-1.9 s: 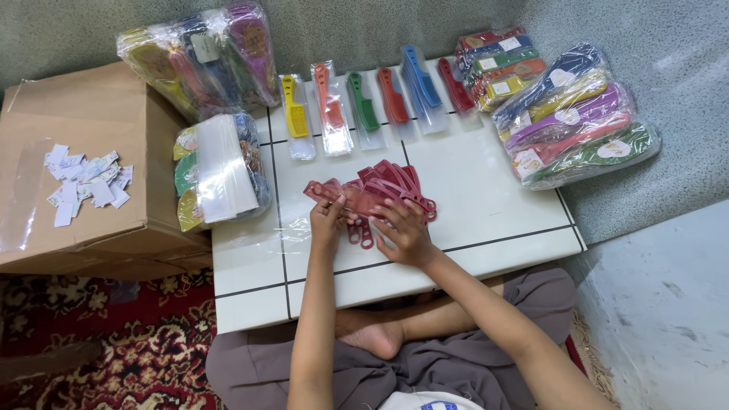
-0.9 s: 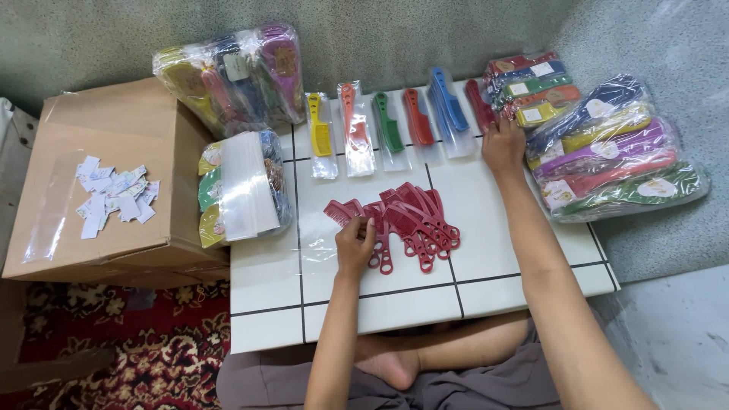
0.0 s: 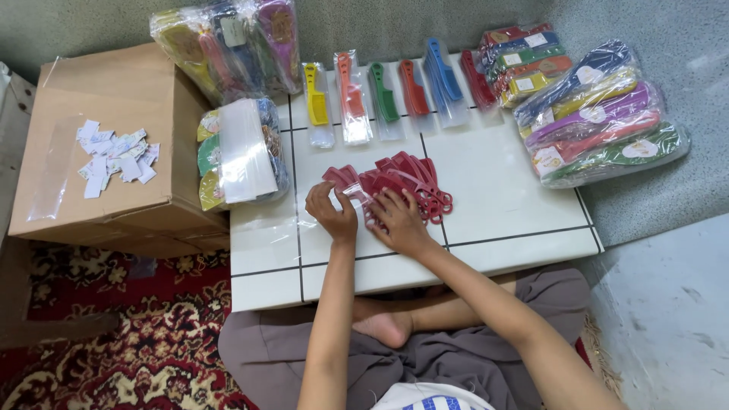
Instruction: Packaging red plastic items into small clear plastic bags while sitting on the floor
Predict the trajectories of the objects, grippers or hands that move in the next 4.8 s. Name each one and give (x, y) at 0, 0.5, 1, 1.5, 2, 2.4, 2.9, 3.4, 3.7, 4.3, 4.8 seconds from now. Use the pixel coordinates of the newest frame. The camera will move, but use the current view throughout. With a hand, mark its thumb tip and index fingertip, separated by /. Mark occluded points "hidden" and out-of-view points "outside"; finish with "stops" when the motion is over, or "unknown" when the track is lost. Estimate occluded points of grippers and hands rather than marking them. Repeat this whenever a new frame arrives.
red plastic comb: hidden hidden (400, 196) (403, 207) (401, 221) (417, 222) (421, 200) (423, 236) (418, 241) (398, 210) (365, 207)
clear plastic sleeve: hidden (315, 215) (312, 231) (338, 224) (382, 195) (387, 204) (340, 195) (332, 185) (339, 185) (337, 186) (331, 191)
left hand: (336, 190)/(335, 184) (262, 193)/(261, 186) (303, 227)/(286, 214) (326, 218)/(328, 212) (385, 189)/(372, 171) (381, 196)/(386, 188) (353, 186)/(354, 187) (362, 188)/(359, 197) (369, 190)/(363, 198) (357, 186)/(354, 191) (334, 182)/(338, 190)
right hand: (366, 227)/(369, 206) (377, 216)/(379, 211) (390, 216)/(383, 203) (404, 206)/(396, 198) (403, 200)/(401, 194) (404, 204)/(401, 201) (410, 203)/(407, 201) (393, 215)/(402, 210) (392, 220)/(397, 217) (397, 218)/(425, 198) (383, 237)/(375, 218)

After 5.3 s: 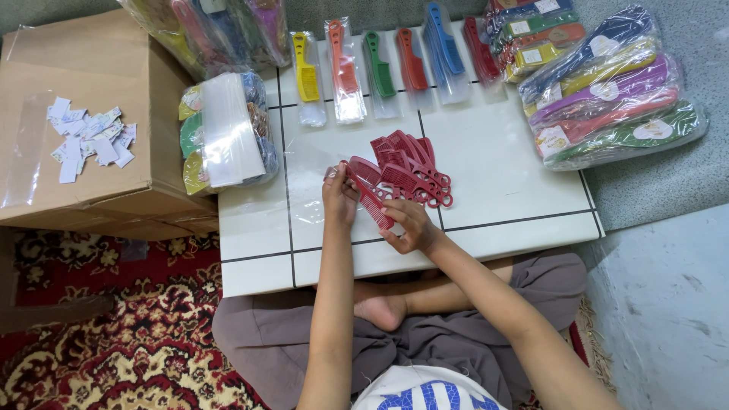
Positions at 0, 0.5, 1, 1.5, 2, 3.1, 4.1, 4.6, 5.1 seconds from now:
red plastic comb: (368, 197) (379, 184) (377, 182) (382, 186) (377, 180) (377, 179) (377, 178) (377, 168) (381, 161)
clear plastic sleeve: (330, 169) (342, 166) (352, 171) (357, 173) (362, 171) (368, 171) (368, 165) (373, 162) (375, 152)
left hand: (342, 163)/(345, 170) (360, 166)/(363, 175) (360, 169)/(362, 180) (367, 172)/(369, 183) (362, 172)/(366, 179) (367, 171)/(371, 185) (374, 179)/(370, 190) (383, 188)/(377, 196) (381, 186)/(381, 192)
right hand: (379, 233)/(380, 209) (400, 213)/(399, 185) (399, 210)/(399, 187) (407, 210)/(408, 189) (400, 212)/(394, 194) (401, 210)/(393, 192) (384, 219)/(377, 185) (379, 205)/(382, 190) (381, 203)/(385, 187)

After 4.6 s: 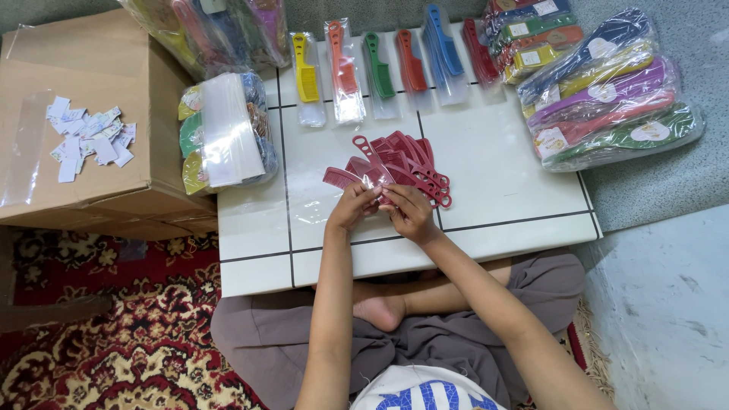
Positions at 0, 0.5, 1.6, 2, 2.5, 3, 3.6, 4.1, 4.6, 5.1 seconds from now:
red plastic comb: (376, 170) (379, 162) (354, 178) (355, 174) (361, 164) (372, 155) (357, 153) (390, 158) (478, 51) (478, 48)
clear plastic sleeve: (371, 163) (374, 153) (345, 172) (348, 167) (359, 162) (372, 155) (366, 164) (396, 163) (483, 62) (480, 56)
left hand: (381, 189)/(375, 197) (379, 187)/(379, 193) (345, 165)/(360, 152) (349, 163)/(367, 154) (364, 168)/(383, 163) (366, 169)/(387, 163) (364, 168)/(364, 163) (374, 172)/(383, 169) (386, 177)/(387, 173) (390, 178)/(389, 178)
right hand: (377, 206)/(380, 191) (379, 204)/(383, 189) (373, 212)/(370, 204) (373, 207)/(372, 199) (377, 201)/(380, 201) (384, 189)/(384, 186) (393, 204)/(390, 181) (417, 171)/(417, 164) (503, 93)/(502, 87) (484, 81)/(483, 71)

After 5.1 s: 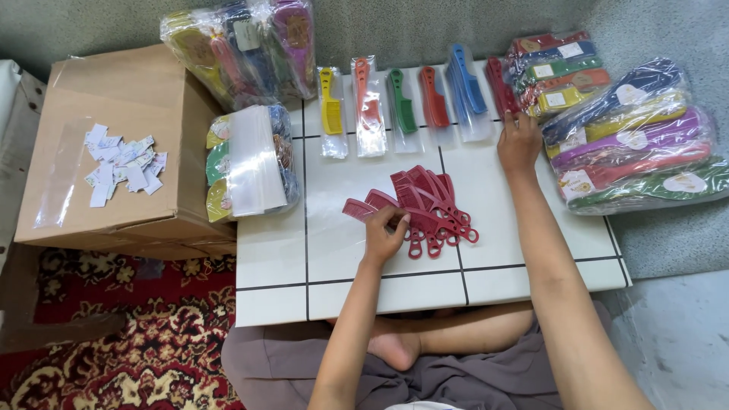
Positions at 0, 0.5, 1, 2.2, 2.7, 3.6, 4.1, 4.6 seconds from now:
red plastic comb: (371, 215) (371, 215) (371, 215) (371, 215) (371, 215) (371, 215) (384, 224) (393, 228)
clear plastic sleeve: hidden hidden (348, 248) (383, 233) (397, 224) (377, 231) (367, 229) (356, 231)
left hand: (410, 216)/(409, 215) (408, 213)/(408, 213) (397, 214)/(403, 216) (394, 240)/(395, 239) (358, 229)/(356, 227) (361, 229)/(363, 225) (344, 224)/(347, 223) (352, 227)/(354, 222)
right hand: (507, 121)/(506, 111) (490, 158)/(502, 143) (409, 222)/(424, 197) (395, 239)/(391, 233) (441, 217)/(439, 215) (398, 235)/(401, 227) (416, 233)/(402, 225) (384, 255)/(384, 237)

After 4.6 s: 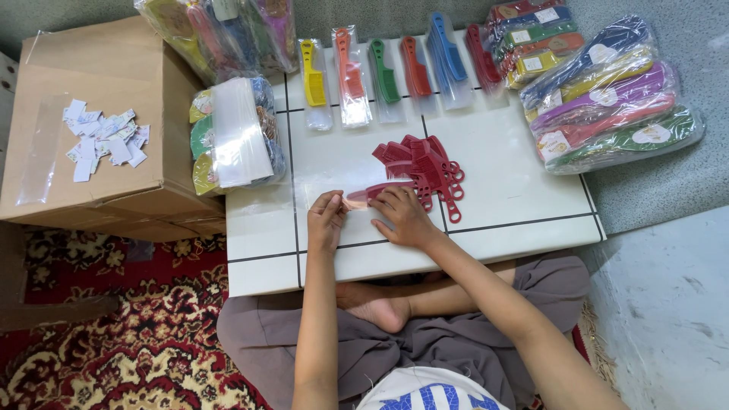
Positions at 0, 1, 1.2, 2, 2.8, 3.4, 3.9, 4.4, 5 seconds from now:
red plastic comb: (378, 197) (384, 196) (383, 195) (381, 207) (385, 198) (371, 182) (373, 192) (391, 183) (393, 189)
clear plastic sleeve: (342, 199) (323, 197) (323, 197) (336, 193) (366, 212) (368, 216) (354, 205) (326, 172) (325, 171)
left hand: (338, 196)/(341, 192) (337, 193)/(335, 200) (337, 194)/(335, 199) (352, 195)/(352, 199) (368, 204)/(369, 203) (367, 203)/(368, 202) (347, 192)/(351, 197) (337, 165)/(335, 166) (338, 167)/(336, 170)
right hand: (371, 221)/(370, 203) (387, 206)/(384, 182) (387, 208)/(383, 186) (376, 216)/(381, 200) (394, 203)/(395, 197) (365, 224)/(378, 197) (375, 208)/(380, 196) (398, 189)/(398, 181) (402, 192)/(402, 191)

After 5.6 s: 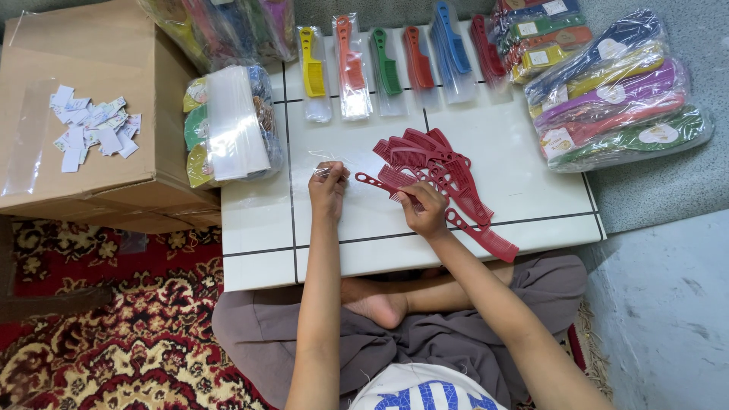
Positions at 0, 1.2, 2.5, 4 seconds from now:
red plastic comb: (390, 189) (360, 182) (368, 173) (366, 164)
clear plastic sleeve: (326, 165) (340, 171) (369, 184) (368, 180)
left hand: (342, 162)/(337, 166) (337, 160)/(338, 170) (370, 169)/(369, 179) (359, 163)/(370, 170)
right hand: (398, 191)/(398, 190) (386, 211)/(379, 197) (374, 209)/(371, 180) (382, 202)/(381, 188)

